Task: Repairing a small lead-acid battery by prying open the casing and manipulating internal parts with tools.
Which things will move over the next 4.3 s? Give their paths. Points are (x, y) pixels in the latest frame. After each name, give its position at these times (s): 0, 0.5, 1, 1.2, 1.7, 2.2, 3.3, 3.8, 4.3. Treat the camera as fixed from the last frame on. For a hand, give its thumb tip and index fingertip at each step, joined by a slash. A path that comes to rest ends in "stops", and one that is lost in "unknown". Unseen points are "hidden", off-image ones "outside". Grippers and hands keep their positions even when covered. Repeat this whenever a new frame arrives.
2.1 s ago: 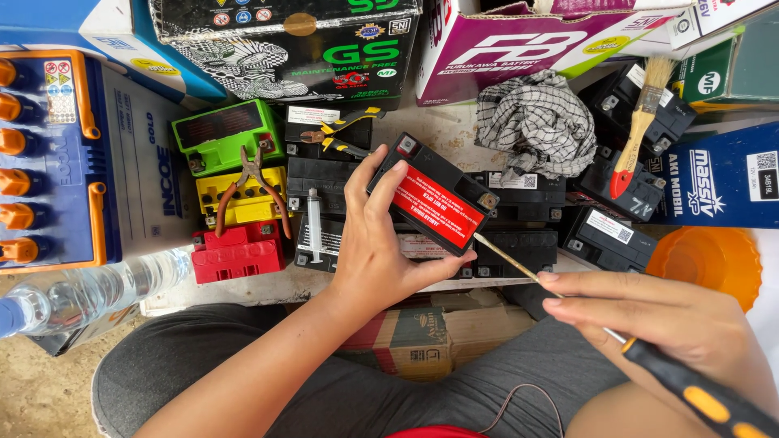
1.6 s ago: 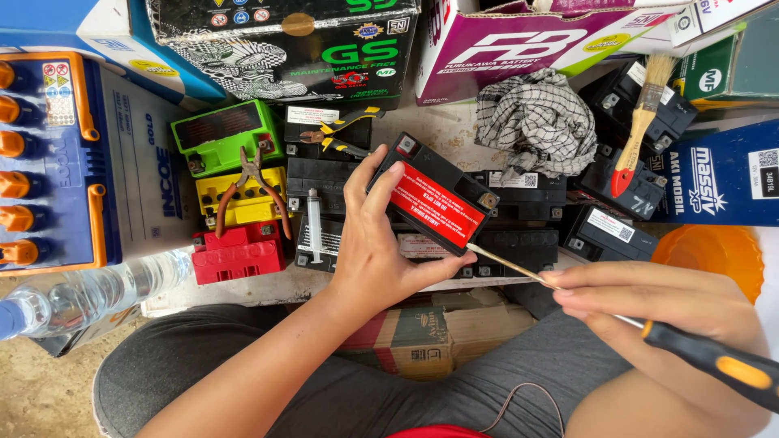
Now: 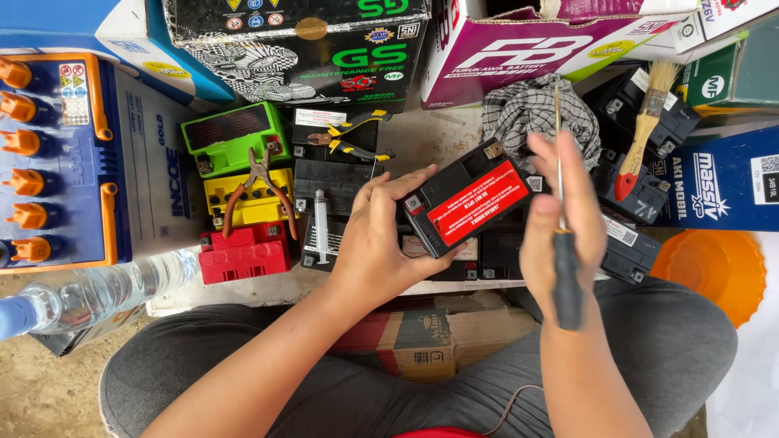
screwdriver with black and orange handle: (562, 221) (603, 358) (536, 376) (536, 369) (513, 381) (478, 399) (484, 400) (483, 400) (516, 419)
right hand: (542, 204)/(563, 140) (556, 319)/(507, 283) (483, 346)/(466, 298) (482, 346)/(469, 291) (468, 332)/(455, 301) (460, 346)/(420, 316) (451, 354)/(423, 327) (452, 354)/(426, 328) (483, 384)/(450, 347)

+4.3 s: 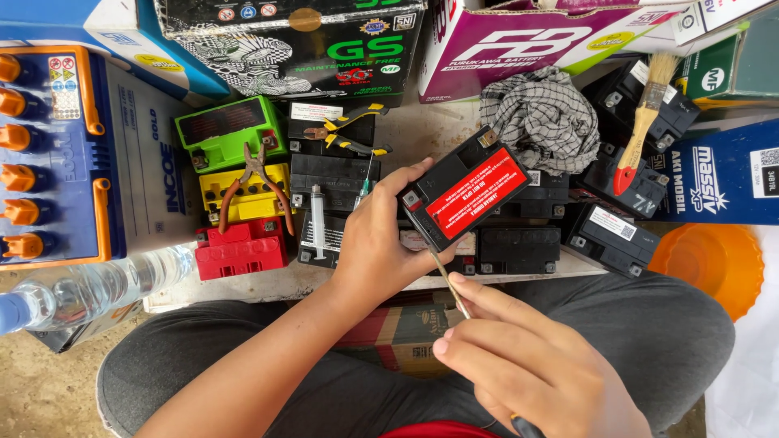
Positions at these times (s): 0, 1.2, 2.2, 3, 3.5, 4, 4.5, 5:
screwdriver with black and orange handle: (514, 416) (516, 408) (518, 362) (550, 357) (540, 363) (542, 361) (538, 361) (504, 381)
right hand: (480, 381)/(447, 344) (479, 379)/(451, 341) (456, 310)/(472, 265) (471, 308)/(496, 261) (462, 307)/(474, 291) (468, 308)/(479, 282) (476, 297)/(456, 280) (458, 308)/(443, 289)

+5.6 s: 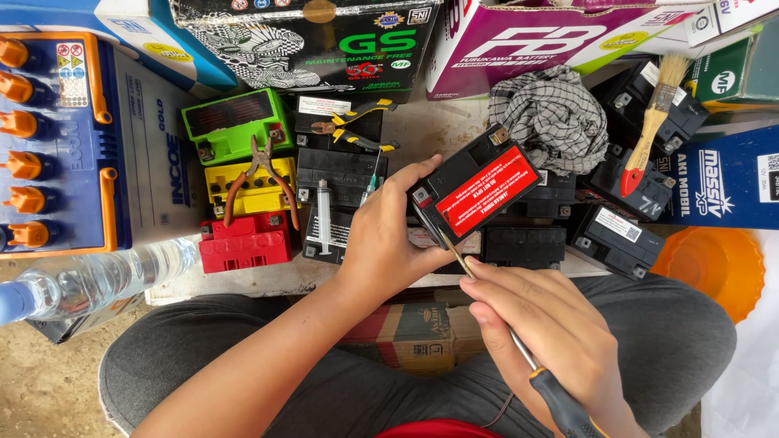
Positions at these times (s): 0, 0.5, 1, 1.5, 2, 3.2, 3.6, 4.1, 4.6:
screwdriver with black and orange handle: (536, 370) (521, 375) (488, 384) (468, 388) (530, 358) (569, 380) (573, 379) (559, 388) (553, 392)
right hand: (481, 304)/(465, 286) (473, 309)/(458, 286) (457, 313)/(426, 295) (454, 323)/(413, 313) (489, 295)/(461, 274) (496, 324)/(476, 298) (498, 321)/(481, 296) (493, 321)/(476, 301) (490, 323)/(473, 299)

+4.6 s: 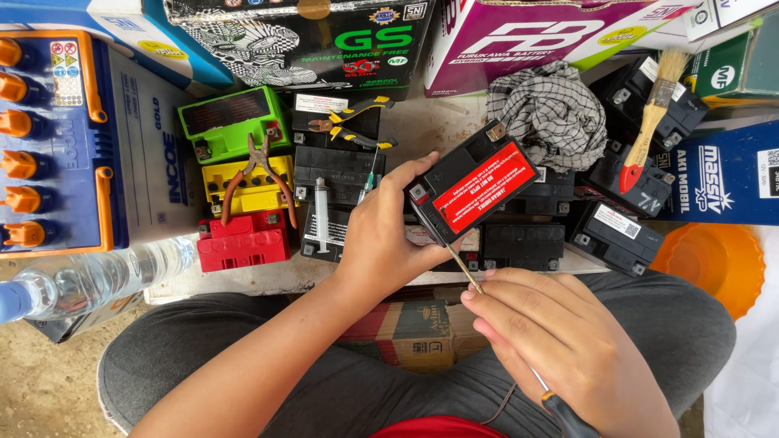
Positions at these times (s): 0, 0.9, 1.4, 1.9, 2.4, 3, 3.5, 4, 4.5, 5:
screwdriver with black and orange handle: (547, 392) (549, 390) (546, 390) (549, 392) (547, 390) (550, 391) (533, 386) (541, 395) (545, 401) (529, 401)
right hand: (485, 322)/(467, 299) (485, 326)/(469, 304) (478, 336)/(465, 304) (480, 339)/(469, 303) (479, 335)/(468, 304) (480, 337)/(467, 309) (470, 323)/(468, 300) (470, 338)/(462, 314) (471, 339)/(461, 314) (464, 329)/(459, 309)

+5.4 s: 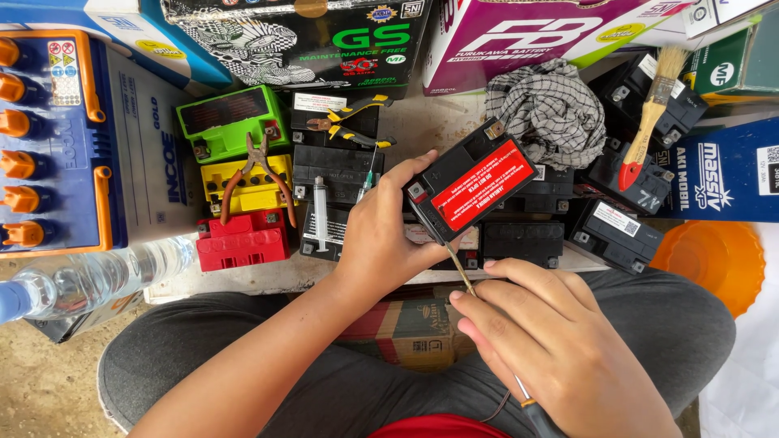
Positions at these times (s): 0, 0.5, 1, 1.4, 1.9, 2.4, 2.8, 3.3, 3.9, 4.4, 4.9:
small black battery with red label: (471, 179) (471, 179) (471, 180) (483, 178) (485, 179) (494, 178) stops
screwdriver with black and orange handle: (527, 398) (526, 398) (589, 377) (630, 307) (645, 277) (560, 281) (546, 268) (552, 119) (495, 132) (519, 148) hidden
yellow and black pliers: (343, 122) (343, 122) (343, 122) (343, 122) (343, 122) (343, 122) (343, 122) (343, 122) (362, 115) (356, 114) (482, 126)
left hand: (464, 237)/(424, 160) (470, 239)/(424, 157) (468, 237)/(423, 164) (467, 233)/(454, 206) (448, 227)/(440, 202) (540, 341)/(524, 270) (542, 321)/(517, 247) (375, 152)/(374, 138) (354, 135)/(360, 92) (353, 126)/(356, 98) (476, 176)/(494, 152)
right hand: (470, 326)/(459, 300) (470, 326)/(459, 299) (528, 291)/(517, 273) (573, 234)/(570, 209) (581, 212)/(573, 205) (566, 206)/(571, 199) (581, 229)/(604, 171) (548, 127)/(556, 101) (503, 159)/(501, 134) (516, 154)/(511, 129) (604, 219)/(598, 136)

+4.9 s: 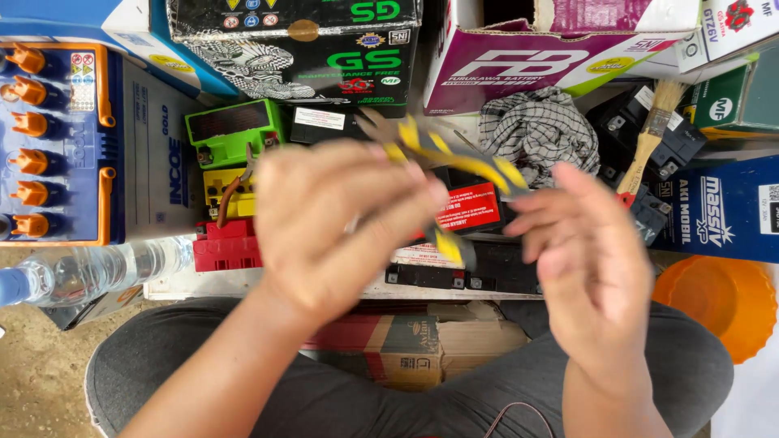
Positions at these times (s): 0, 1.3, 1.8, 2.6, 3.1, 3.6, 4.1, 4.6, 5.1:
small black battery with red label: (465, 204) (465, 204) (465, 204) (452, 204) (448, 204) stops
yellow and black pliers: (426, 158) (491, 212) (531, 241) (550, 162) (568, 196) (554, 186) (560, 179) (553, 178) (550, 178)
left hand: (418, 205)/(439, 183) (470, 272)/(469, 210) (477, 286)/(470, 237) (449, 249)/(445, 160) (444, 248)/(431, 159) (442, 250)/(409, 147) (448, 250)/(420, 152) stops
right hand: (555, 253)/(561, 171) (498, 244)/(504, 217) (531, 262)/(479, 197) (536, 194)/(525, 113) (565, 220)/(557, 172) (578, 189)/(545, 163) (568, 173)/(525, 168) (542, 161)/(514, 174) (524, 160)/(509, 171)

